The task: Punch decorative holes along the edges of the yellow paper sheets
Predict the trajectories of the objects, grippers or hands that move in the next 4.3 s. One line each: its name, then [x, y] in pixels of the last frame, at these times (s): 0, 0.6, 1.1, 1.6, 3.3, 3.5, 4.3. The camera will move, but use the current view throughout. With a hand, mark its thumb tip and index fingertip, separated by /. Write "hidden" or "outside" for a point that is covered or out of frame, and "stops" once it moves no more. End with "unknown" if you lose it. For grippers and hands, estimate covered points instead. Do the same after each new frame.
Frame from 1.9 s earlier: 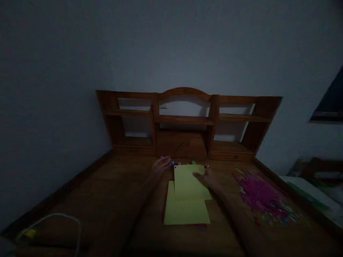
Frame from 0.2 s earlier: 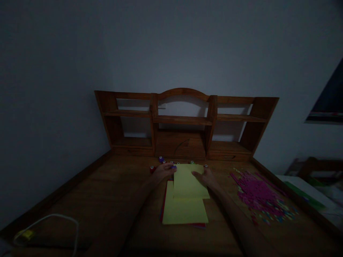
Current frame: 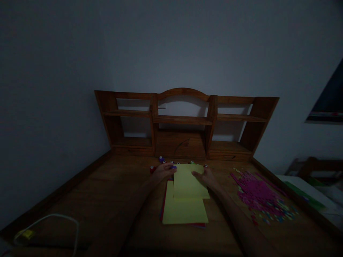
yellow paper sheet with punched holes: [190, 181] [190, 183] [188, 183] [189, 181] [204, 162] stops
purple craft punch: [174, 168] [174, 169] [172, 168] [169, 164] [166, 167] [166, 167] hidden
left hand: [176, 170]/[176, 166] [176, 172]/[175, 168] [176, 171]/[174, 167] [171, 162]/[171, 161] [168, 156]/[170, 166] [168, 157]/[169, 169] [173, 165]/[175, 163]
right hand: [193, 172]/[194, 174] [192, 173]/[193, 175] [192, 173]/[191, 175] [193, 172]/[193, 174] [208, 164]/[205, 163] [208, 162]/[206, 161] [205, 161]/[202, 160]

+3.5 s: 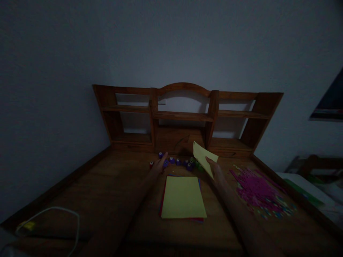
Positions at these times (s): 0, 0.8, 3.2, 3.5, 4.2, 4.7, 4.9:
yellow paper sheet with punched holes: [204, 158] [203, 159] [203, 159] [204, 159] [198, 165] [194, 170] [194, 170]
red craft punch: [151, 165] [151, 165] hidden hidden hidden [169, 160] [170, 160]
left hand: [167, 153]/[169, 165] [173, 161]/[175, 159] unknown
right hand: [208, 158]/[205, 158] [204, 158]/[202, 157] stops

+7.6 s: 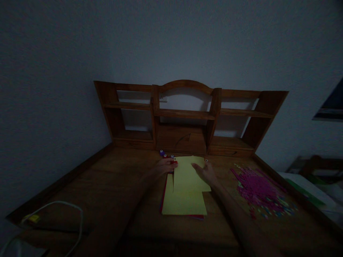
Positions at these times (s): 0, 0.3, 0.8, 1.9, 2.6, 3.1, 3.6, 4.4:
red craft punch: [175, 163] [174, 162] [175, 162] [163, 155] [163, 158] [168, 160] [172, 163] [173, 164]
left hand: [177, 165]/[178, 163] [178, 164]/[177, 163] [179, 164]/[178, 162] [164, 150]/[165, 152] [166, 150]/[166, 159] [170, 151]/[171, 158] [175, 160]/[175, 165] [176, 163]/[175, 168]

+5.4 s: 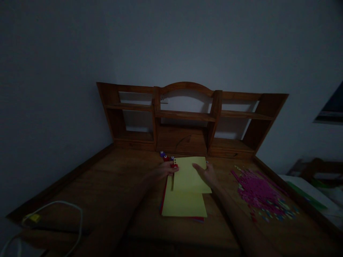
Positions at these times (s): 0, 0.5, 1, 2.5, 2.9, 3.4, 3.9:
red craft punch: [175, 166] [175, 166] [176, 166] [169, 159] [163, 155] [154, 155] [154, 154]
right hand: [195, 164]/[194, 166] [195, 164]/[194, 165] [195, 164]/[194, 164] [196, 163]/[195, 165] [197, 163]/[195, 165] [199, 161]/[197, 163] [201, 161]/[198, 162]

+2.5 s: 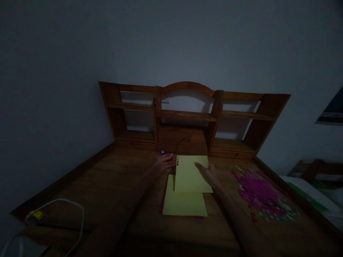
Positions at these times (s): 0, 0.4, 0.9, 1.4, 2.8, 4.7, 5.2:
yellow paper sheet with punched holes: [192, 173] [193, 174] [194, 171] [195, 170] [203, 161] [215, 162] [215, 161]
red craft punch: [170, 158] [164, 155] [154, 154] [155, 153] [160, 162] stops
left hand: [172, 156]/[173, 156] [164, 150]/[167, 152] [152, 150]/[157, 152] [152, 150]/[158, 153] [162, 159]/[158, 160] [191, 168]/[191, 163] [190, 171]/[193, 165]
right hand: [197, 163]/[196, 165] [197, 163]/[196, 164] [199, 161]/[198, 163] [202, 160]/[199, 162] [210, 157]/[204, 159] [213, 157]/[210, 158] [215, 157]/[209, 159]

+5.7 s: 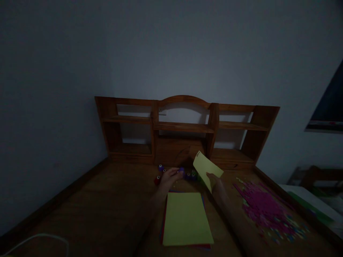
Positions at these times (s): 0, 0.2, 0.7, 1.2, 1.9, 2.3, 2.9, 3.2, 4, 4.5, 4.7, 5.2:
yellow paper sheet with punched holes: [206, 170] [203, 171] [192, 182] [191, 184] stops
purple craft punch: [181, 172] [177, 171] [173, 169] [171, 172] stops
left hand: [184, 173]/[181, 170] [176, 168]/[177, 166] [173, 164]/[174, 167] [172, 164]/[171, 172] [173, 164]/[174, 172] unknown
right hand: [210, 172]/[206, 172] [207, 173]/[205, 171] [197, 178]/[198, 177] stops

